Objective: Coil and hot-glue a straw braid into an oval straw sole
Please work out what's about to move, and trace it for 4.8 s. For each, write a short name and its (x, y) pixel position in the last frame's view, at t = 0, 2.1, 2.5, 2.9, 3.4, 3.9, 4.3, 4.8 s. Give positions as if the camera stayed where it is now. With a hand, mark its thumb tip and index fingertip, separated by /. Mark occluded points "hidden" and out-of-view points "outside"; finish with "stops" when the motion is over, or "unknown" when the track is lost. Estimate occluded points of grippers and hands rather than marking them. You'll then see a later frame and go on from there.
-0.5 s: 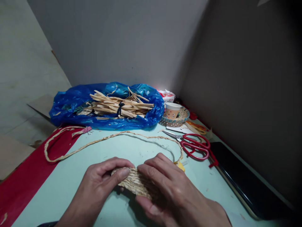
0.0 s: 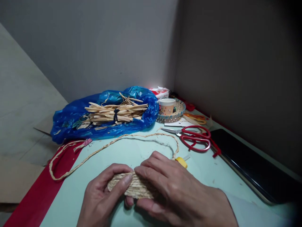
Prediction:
oval straw sole with trailing braid: (132, 186) (134, 187) (132, 194) (127, 196) (129, 190) (131, 192) (136, 180) (137, 178)
left hand: (135, 173)/(133, 175) (136, 174)/(137, 168) unknown
right hand: (137, 205)/(135, 181) (145, 197)/(140, 180) (153, 182)/(144, 183) (151, 189)/(142, 189) (146, 191)/(138, 178) (141, 201)/(141, 191) (149, 183)/(142, 171) (148, 180)/(140, 147)

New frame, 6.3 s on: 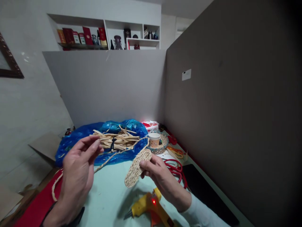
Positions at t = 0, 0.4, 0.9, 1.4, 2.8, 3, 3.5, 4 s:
oval straw sole with trailing braid: (138, 167) (124, 157) (118, 163) (119, 164) (120, 164) (120, 164) (117, 168) (114, 174)
left hand: (104, 140)/(99, 138) (110, 141)/(106, 144) (114, 147)/(110, 160) (111, 146)/(104, 163) (108, 144)/(110, 154) (97, 139)/(89, 159) (74, 166)/(64, 188) (113, 160)/(114, 162)
right hand: (140, 161)/(141, 164) (122, 151)/(127, 156) (112, 157)/(121, 157) (115, 160)/(121, 159) (114, 162)/(123, 161) (115, 161)/(123, 162) (112, 163)/(121, 165) (105, 172)/(116, 171)

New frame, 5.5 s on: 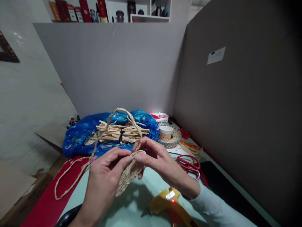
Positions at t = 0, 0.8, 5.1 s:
oval straw sole with trailing braid: (130, 172) (131, 168) (135, 182)
left hand: (132, 156)/(135, 159) (108, 137)/(109, 134) (128, 157)/(129, 172)
right hand: (134, 158)/(135, 154) (138, 153)/(143, 148) (133, 158)/(138, 159)

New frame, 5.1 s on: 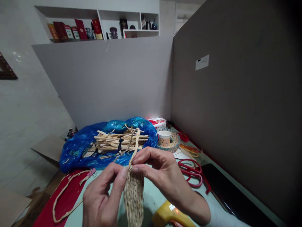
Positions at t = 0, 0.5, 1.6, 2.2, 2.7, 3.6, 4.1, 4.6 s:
oval straw sole with trailing braid: (134, 195) (142, 184) (152, 176) (151, 164) (155, 192) (123, 201) (122, 206) (125, 210)
left hand: (126, 169)/(128, 185) (109, 157)/(107, 168) (124, 171)/(115, 195) outside (107, 181)/(116, 177) (123, 185)/(121, 178) (125, 189)/(124, 188) (130, 195)/(130, 198)
right hand: (130, 170)/(136, 169) (138, 152)/(136, 153) (147, 145)/(146, 147) (148, 133)/(144, 130) (148, 153)/(148, 153) (123, 178)/(126, 176) (125, 171)/(128, 166) (122, 175)/(133, 179)

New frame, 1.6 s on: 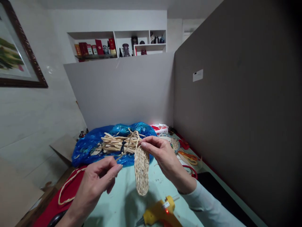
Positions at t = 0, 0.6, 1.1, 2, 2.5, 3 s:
oval straw sole with trailing braid: (142, 169) (143, 162) (139, 177) (118, 189) (117, 192) (118, 195)
left hand: (120, 163)/(112, 182) (109, 216)/outside (106, 168)/(114, 167) (119, 176)/(119, 172) (120, 180)/(120, 181) (124, 186)/(124, 189)
right hand: (140, 144)/(139, 146) (143, 135)/(140, 133) (137, 148)/(138, 148) (120, 171)/(122, 170) (121, 164)/(125, 162) (118, 166)/(127, 172)

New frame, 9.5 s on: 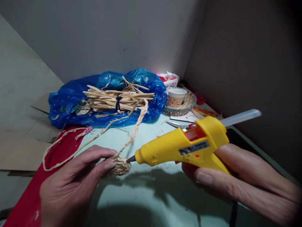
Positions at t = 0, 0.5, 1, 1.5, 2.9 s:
right hand: (192, 176)/(182, 166) (177, 157)/(170, 150) (196, 176)/(184, 164) (195, 175)/(184, 163) (197, 182)/(187, 161)

